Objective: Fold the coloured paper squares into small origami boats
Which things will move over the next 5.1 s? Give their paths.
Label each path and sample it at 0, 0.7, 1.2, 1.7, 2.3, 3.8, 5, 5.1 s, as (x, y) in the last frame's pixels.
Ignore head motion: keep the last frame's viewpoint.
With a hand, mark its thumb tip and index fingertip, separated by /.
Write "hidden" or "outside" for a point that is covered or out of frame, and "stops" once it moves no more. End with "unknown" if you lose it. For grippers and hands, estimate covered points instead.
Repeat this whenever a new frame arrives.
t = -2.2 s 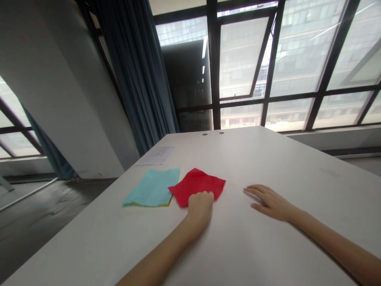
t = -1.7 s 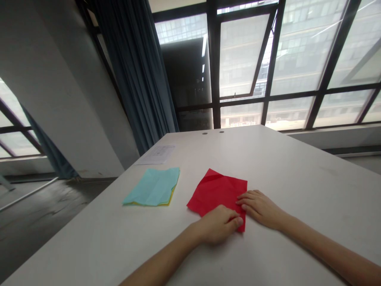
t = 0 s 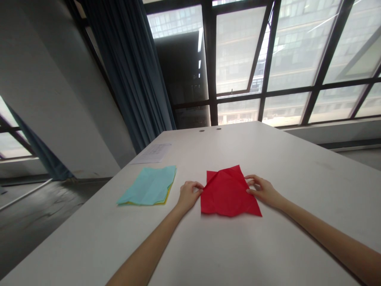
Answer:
red paper square: (227, 191) (229, 200) (229, 203) (225, 206) (228, 202) stops
left hand: (201, 190)/(203, 188) (199, 190)/(205, 191) (211, 201)/(217, 196) (213, 207)/(214, 207) (226, 208)/(221, 192) (208, 193)/(203, 182) (211, 200)/(207, 195) (210, 199)/(207, 194)
right hand: (248, 189)/(244, 179) (252, 188)/(245, 190) (243, 196)/(236, 193) (235, 205)/(227, 198) (234, 208)/(230, 190) (251, 181)/(247, 175) (250, 196)/(248, 193) (250, 195)/(248, 194)

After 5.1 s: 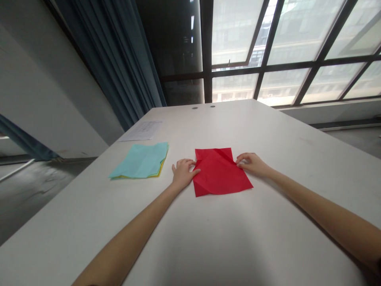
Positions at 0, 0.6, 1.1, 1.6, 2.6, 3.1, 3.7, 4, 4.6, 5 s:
red paper square: (218, 171) (220, 176) (221, 179) (221, 178) (218, 176) (212, 174) (219, 173) (222, 172) (219, 167) (219, 165)
left hand: (200, 168)/(197, 165) (193, 167)/(198, 166) (191, 167)/(199, 168) (212, 178)/(210, 176) unknown
right hand: (238, 164)/(236, 164) (240, 162)/(235, 163) (245, 162)/(236, 166) (233, 172)/(226, 171) (238, 189)/(226, 169) (235, 175)/(231, 176) (235, 157)/(236, 158) (239, 156)/(240, 156) (241, 162)/(238, 160) (243, 159)/(240, 158)

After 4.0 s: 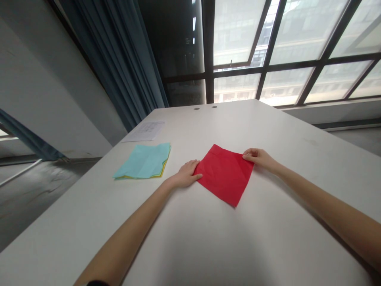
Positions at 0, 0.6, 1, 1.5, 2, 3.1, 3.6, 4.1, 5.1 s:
left hand: (203, 174)/(200, 162) (196, 167)/(197, 164) (191, 165)/(194, 164) (190, 165)/(194, 166) (216, 177)/(216, 167) unknown
right hand: (243, 157)/(243, 157) (244, 163)/(242, 161) (246, 160)/(244, 159) (250, 161)/(243, 163) (229, 173)/(223, 167) (236, 183)/(228, 171) (235, 174)/(232, 176) (240, 155)/(239, 155) (241, 168)/(238, 158)

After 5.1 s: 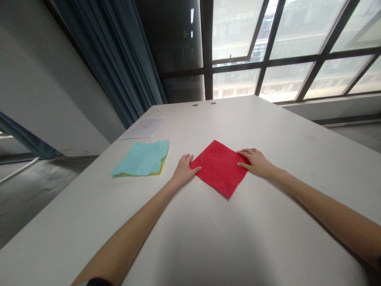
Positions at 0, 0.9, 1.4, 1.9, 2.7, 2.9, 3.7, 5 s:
red paper square: (221, 168) (222, 172) (221, 170) (221, 169) (220, 168) (220, 168) (221, 169) (232, 168)
left hand: (199, 168)/(195, 158) (190, 165)/(196, 163) (200, 165)/(204, 161) (214, 174)/(205, 159) (212, 174)/(200, 157) (212, 173)/(199, 157) (210, 172)/(200, 158) (207, 172)/(200, 160)
right hand: (238, 164)/(236, 154) (246, 158)/(242, 158) (236, 162)/(230, 161) (231, 172)/(226, 157) (229, 173)/(222, 161) (225, 181)/(219, 162) (232, 173)/(228, 171) (249, 141)/(244, 147)

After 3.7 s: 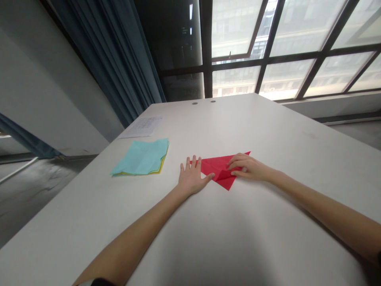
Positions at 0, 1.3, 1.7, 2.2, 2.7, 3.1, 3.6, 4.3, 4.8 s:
red paper square: (221, 170) (233, 168) (229, 167) (222, 161) (219, 164) (220, 168) (221, 170) (225, 168) (219, 163)
left hand: (211, 173)/(200, 158) (208, 173)/(200, 160) (204, 167)/(203, 155) (203, 158)/(192, 144) (204, 161)/(203, 154) (204, 161)/(202, 152) (204, 165)/(205, 154) (188, 149)/(198, 148) (206, 162)/(205, 153)
right hand: (233, 175)/(229, 172) (251, 141)/(246, 147) (240, 154)/(239, 142) (240, 152)/(237, 150) (237, 158)/(233, 152) (236, 158)/(233, 153) (249, 140)/(240, 140) (242, 152)/(240, 149) (239, 155)/(235, 149)

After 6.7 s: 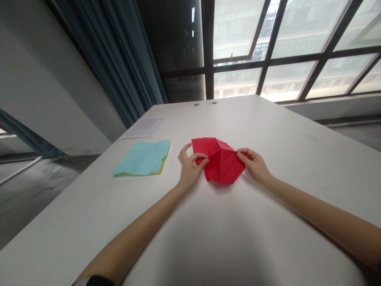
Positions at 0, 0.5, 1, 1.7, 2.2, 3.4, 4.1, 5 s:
red paper square: (221, 161) (223, 169) (225, 174) (222, 171) (219, 169) (224, 175) (224, 167) (224, 171)
left hand: (208, 160)/(206, 159) (211, 160)/(209, 161) (216, 167)/(211, 156) (212, 162)/(207, 163) (210, 161)/(205, 161) (214, 166)/(208, 157) (211, 175)/(219, 169) (229, 180)/(222, 161)
right hand: (238, 154)/(236, 154) (236, 157)/(234, 154) (232, 162)/(232, 159) (237, 160)/(226, 159) (232, 168)/(225, 167) (229, 169)/(229, 153) (235, 165)/(231, 156) (227, 176)/(224, 166)

